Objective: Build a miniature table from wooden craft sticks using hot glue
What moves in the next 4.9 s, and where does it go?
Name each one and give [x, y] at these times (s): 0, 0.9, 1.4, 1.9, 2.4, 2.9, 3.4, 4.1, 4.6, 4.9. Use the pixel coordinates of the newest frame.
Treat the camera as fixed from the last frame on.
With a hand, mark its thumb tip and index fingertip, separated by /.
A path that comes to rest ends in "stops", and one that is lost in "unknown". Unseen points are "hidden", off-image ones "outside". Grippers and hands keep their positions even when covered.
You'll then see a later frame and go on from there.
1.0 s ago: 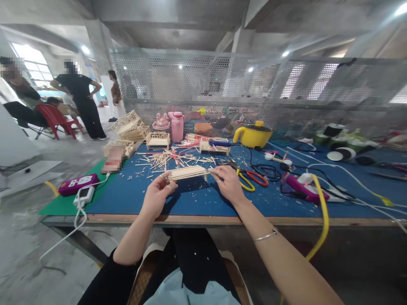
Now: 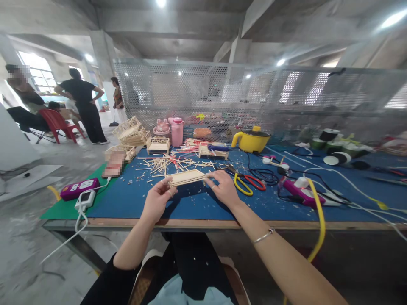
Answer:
thin wooden stick: [196, 179] [202, 184] [205, 203] [205, 184] [205, 183] [216, 181] [239, 203] [214, 181] [216, 182] [218, 186]
blue-handled cutting pliers: [214, 168] [214, 168] [214, 168] [214, 168] [222, 170] [261, 144] [248, 172] [233, 205] [233, 209] [234, 211]
left hand: [178, 187]/[173, 178] [172, 192]/[167, 174] [204, 204]/[206, 211] [198, 192]/[201, 199] [199, 192]/[202, 199] [212, 189]/[215, 199] [230, 204]/[226, 218] [209, 189]/[210, 201] [211, 192]/[211, 206] [212, 194]/[210, 210]
right hand: [205, 179]/[204, 179] [213, 183]/[213, 186] [210, 203]/[206, 200] [246, 182]/[245, 177] [221, 179]/[228, 183] [265, 163]/[261, 180] [241, 204]/[221, 177] [244, 231]/[226, 197] [246, 235]/[226, 200] [250, 236]/[228, 200]

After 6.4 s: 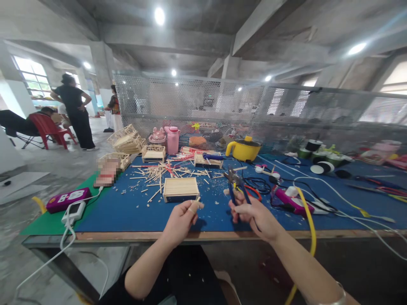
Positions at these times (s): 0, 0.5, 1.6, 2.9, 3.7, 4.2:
thin wooden stick: [196, 202] [201, 213] [188, 205] [178, 189] [179, 191] [184, 187]
blue-handled cutting pliers: [234, 185] [220, 189] [220, 189] hidden hidden hidden
left hand: [199, 201]/[205, 207] [195, 214]/[196, 200] [166, 202]/[163, 182] [166, 193]/[163, 187] [168, 193]/[161, 186] [175, 185]/[171, 180]
right hand: [234, 207]/[223, 195] [211, 206]/[198, 199] [200, 206]/[195, 205] [194, 189]/[187, 190] [194, 189]/[195, 178] [200, 183]/[198, 181]

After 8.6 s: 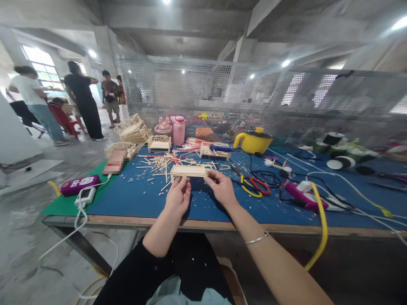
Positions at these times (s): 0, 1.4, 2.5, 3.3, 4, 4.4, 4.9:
thin wooden stick: [190, 175] [194, 182] [199, 188] [200, 190] [196, 193] [196, 195] [195, 197]
scissors with yellow and red handles: [249, 183] [249, 183] [247, 183] [233, 190] [214, 201] stops
left hand: [186, 178]/[183, 175] [191, 182]/[189, 182] [198, 187]/[202, 194] [200, 191]/[203, 198] [197, 192]/[201, 198] [198, 195]/[200, 205] [199, 195]/[202, 205]
right hand: [205, 178]/[204, 172] [205, 182]/[203, 172] [247, 180]/[248, 177] unknown

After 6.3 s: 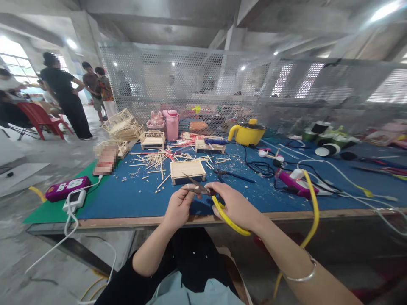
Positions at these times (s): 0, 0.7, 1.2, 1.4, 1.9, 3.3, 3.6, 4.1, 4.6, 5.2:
thin wooden stick: [192, 192] [193, 194] [196, 193] [195, 196] [193, 197] [191, 195] [191, 195] [191, 195] [191, 197] [206, 195]
scissors with yellow and red handles: [215, 197] [216, 201] [216, 199] [217, 201] [216, 199] [213, 200] [213, 201] [213, 201] [211, 202] [254, 173]
left hand: [196, 189]/[201, 196] [197, 194]/[202, 200] [199, 191]/[202, 199] [199, 191]/[201, 201] [198, 193]/[204, 196] [197, 194]/[200, 190] [197, 195]/[201, 191] [196, 195]/[201, 192] [197, 195]/[201, 194] [199, 200]/[210, 189]
right hand: [218, 205]/[204, 188] [212, 209]/[205, 193] [208, 202]/[209, 198] [205, 210]/[209, 195] [204, 207]/[209, 191] [199, 214]/[204, 191] [199, 217]/[203, 192] [198, 217]/[203, 191] [197, 209]/[205, 198] [249, 170]/[252, 170]

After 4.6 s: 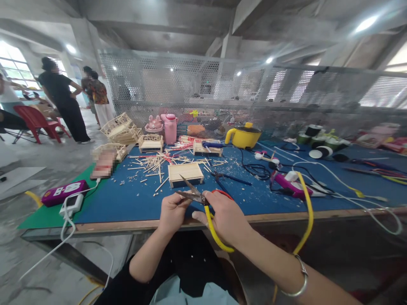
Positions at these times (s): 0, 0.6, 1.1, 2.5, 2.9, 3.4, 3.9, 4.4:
miniature wooden stick table: [185, 174] [185, 174] [185, 174] [191, 184] [189, 184] [188, 185] [195, 184] [198, 183]
thin wooden stick: [188, 199] [202, 197] [195, 197] [190, 181] [189, 181] [188, 182] [196, 181] [199, 180]
scissors with yellow and red handles: [207, 203] [248, 175] stops
left hand: [194, 197]/[198, 196] [195, 202]/[207, 191] [189, 196]/[191, 183] [174, 180]/[175, 176] [172, 179]/[175, 176] [172, 179]/[173, 190] [191, 187]/[198, 185] [190, 185]/[197, 184]
right hand: [194, 211]/[201, 200] [244, 172]/[247, 172] [201, 194]/[202, 196] [208, 182]/[204, 183] [205, 182]/[202, 183] [204, 182]/[200, 183] [203, 184]/[199, 183] [204, 184]/[202, 178]

